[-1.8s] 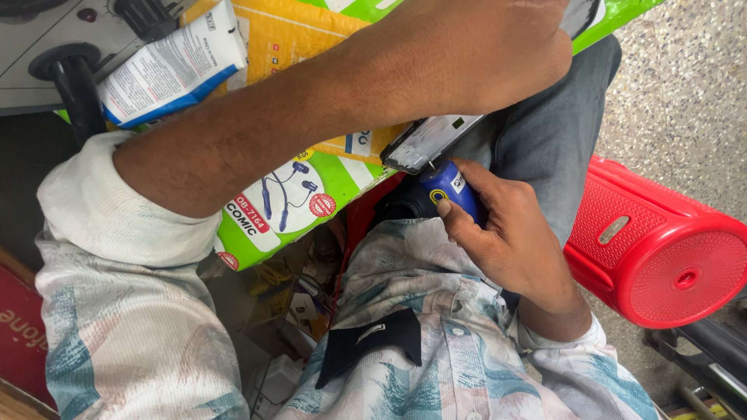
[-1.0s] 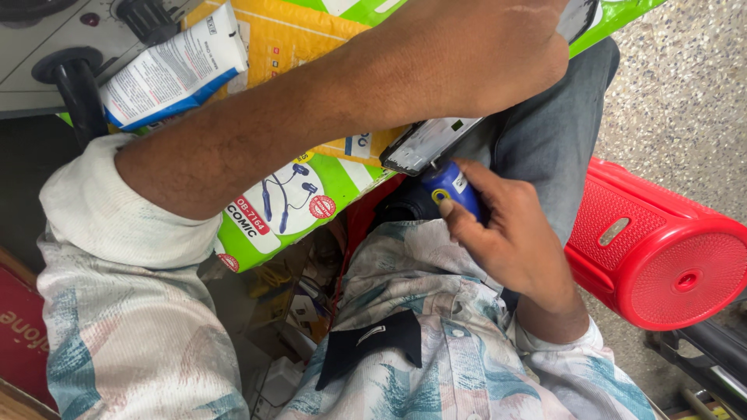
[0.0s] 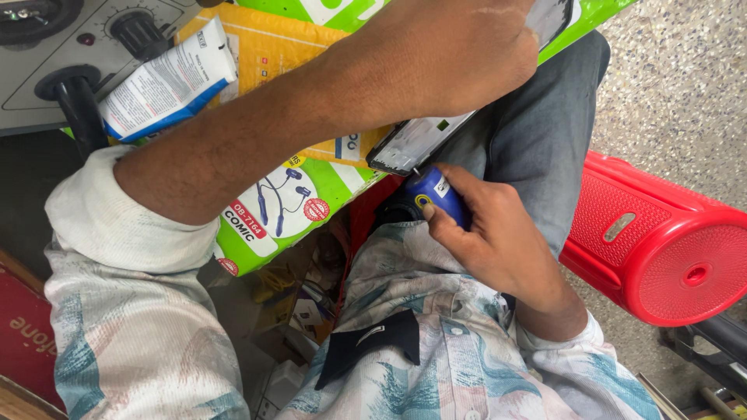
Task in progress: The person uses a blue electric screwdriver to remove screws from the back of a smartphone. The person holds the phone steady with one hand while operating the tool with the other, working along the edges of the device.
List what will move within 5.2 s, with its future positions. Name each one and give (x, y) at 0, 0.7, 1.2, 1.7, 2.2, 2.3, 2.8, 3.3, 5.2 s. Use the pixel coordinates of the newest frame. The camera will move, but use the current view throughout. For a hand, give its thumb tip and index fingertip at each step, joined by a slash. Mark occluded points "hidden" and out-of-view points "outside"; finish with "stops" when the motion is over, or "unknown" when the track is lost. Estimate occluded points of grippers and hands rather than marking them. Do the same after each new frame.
black smartphone frame: (449, 123) (427, 142) hidden hidden hidden hidden hidden hidden hidden
blue electric screwdriver: (444, 203) (453, 197) (460, 220) (468, 224) (491, 212) (486, 208) (475, 222) (483, 217) (491, 212)
left hand: (489, 57)/(479, 46) (495, 70)/(492, 56) (528, 79)/outside (527, 75)/outside (532, 81)/outside (534, 83)/outside (530, 75)/outside (536, 80)/outside (550, 73)/outside
right hand: (431, 212)/(429, 182) (439, 200)/(438, 169) (444, 193)/(439, 192) (457, 185)/(441, 190) (488, 172)/(467, 178) (485, 163)/(466, 173) (463, 186)/(450, 196) (482, 188)/(462, 183) (487, 181)/(470, 186)

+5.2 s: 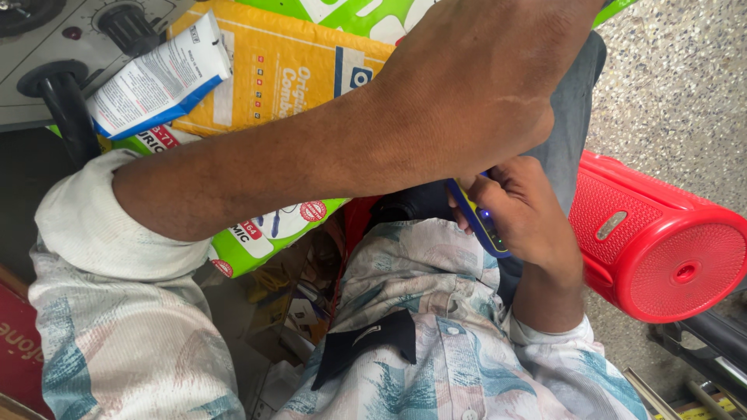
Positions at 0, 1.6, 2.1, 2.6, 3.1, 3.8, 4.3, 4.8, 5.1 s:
black smartphone frame: hidden (532, 38) (531, 39) (530, 39) (528, 40) (602, 52) (628, 101) (613, 49) (612, 45)
blue electric screwdriver: (475, 215) (486, 193) (476, 192) (489, 188) (497, 182) (485, 221) (488, 174) (488, 221) (503, 216)
left hand: (531, 75)/outside outside unknown
right hand: (471, 183)/(454, 187) (496, 172)/(464, 154) (486, 172)/(453, 158) (493, 168)/(463, 150) (500, 165)/(472, 146) (479, 177)/(461, 176) (464, 195)/(473, 147) (507, 163)/(463, 177) (543, 150)/(480, 167)

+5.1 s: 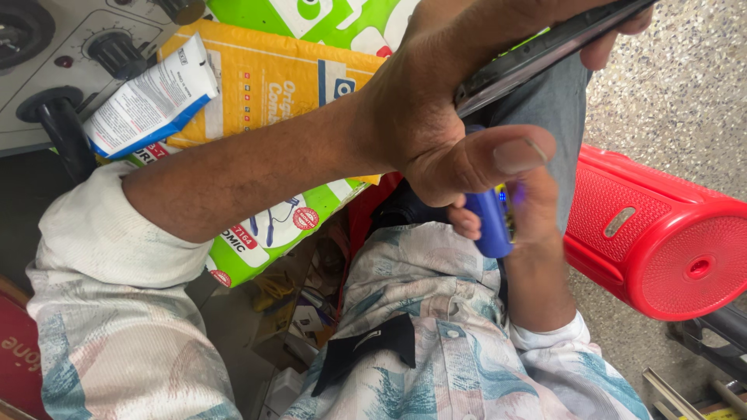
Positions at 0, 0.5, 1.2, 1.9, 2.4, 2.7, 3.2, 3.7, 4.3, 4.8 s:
black smartphone frame: (551, 49) (551, 46) (564, 50) (555, 45) (566, 65) (566, 86) (572, 88) (575, 92) (585, 58) (590, 76)
blue electric screwdriver: (487, 212) (481, 211) (463, 218) (439, 212) (469, 225) (482, 222) (473, 228) (455, 222) (434, 216) (449, 229)
left hand: (516, 156)/(583, 6) (522, 148)/(589, 5) (536, 153)/(615, 3) (534, 142)/outside (532, 151)/(636, 2) (545, 173)/(653, 19) (557, 180)/(668, 21) (550, 176)/(662, 35) (540, 145)/(658, 10) (533, 168)/(656, 30)
right hand: (521, 147)/(463, 166) (506, 155)/(454, 177) (464, 176)/(447, 180) (464, 164)/(448, 158) (469, 181)/(466, 148) (469, 181)/(468, 142) (463, 180)/(455, 147) (449, 185)/(448, 157) (448, 172)/(429, 171) (450, 180)/(447, 144)

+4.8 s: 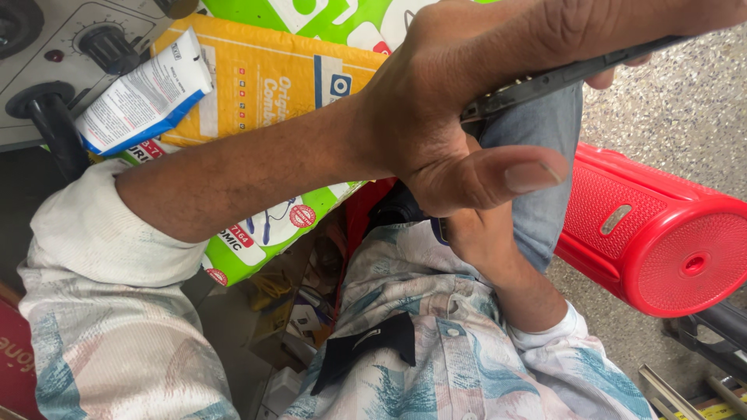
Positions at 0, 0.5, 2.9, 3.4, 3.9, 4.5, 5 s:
black smartphone frame: (572, 76) (576, 66) hidden hidden hidden (492, 45) (522, 44)
blue electric screwdriver: (441, 229) (453, 222) (467, 190) (462, 190) (468, 185) (457, 188) (473, 184)
right hand: (441, 180)/(438, 144) (462, 169)/(459, 136) (460, 164)/(444, 161) (455, 164)/(439, 158) (464, 159)/(445, 146) (453, 166)/(434, 148) (469, 157)/(449, 148)

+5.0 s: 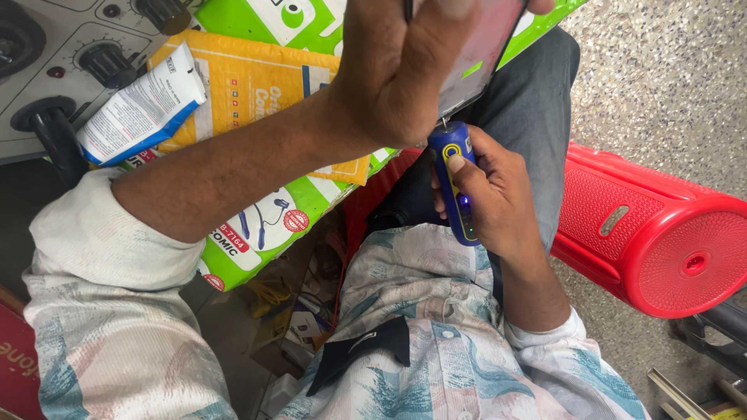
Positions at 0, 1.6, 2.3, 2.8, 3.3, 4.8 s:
black smartphone frame: (481, 49) (492, 50) (480, 51) (497, 52) (490, 51) hidden
blue electric screwdriver: (456, 184) (458, 186) (468, 177) (469, 179) (486, 168) (473, 176)
left hand: (464, 9)/(509, 2) (468, 19)/outside outside/(497, 14) (485, 2)/(527, 9) (463, 11)/(502, 2) unknown
right hand: (451, 158)/(433, 150) (454, 159)/(438, 157) (467, 151)/(447, 138) (466, 151)/(446, 145) (483, 140)/(464, 140) (471, 149)/(453, 139)

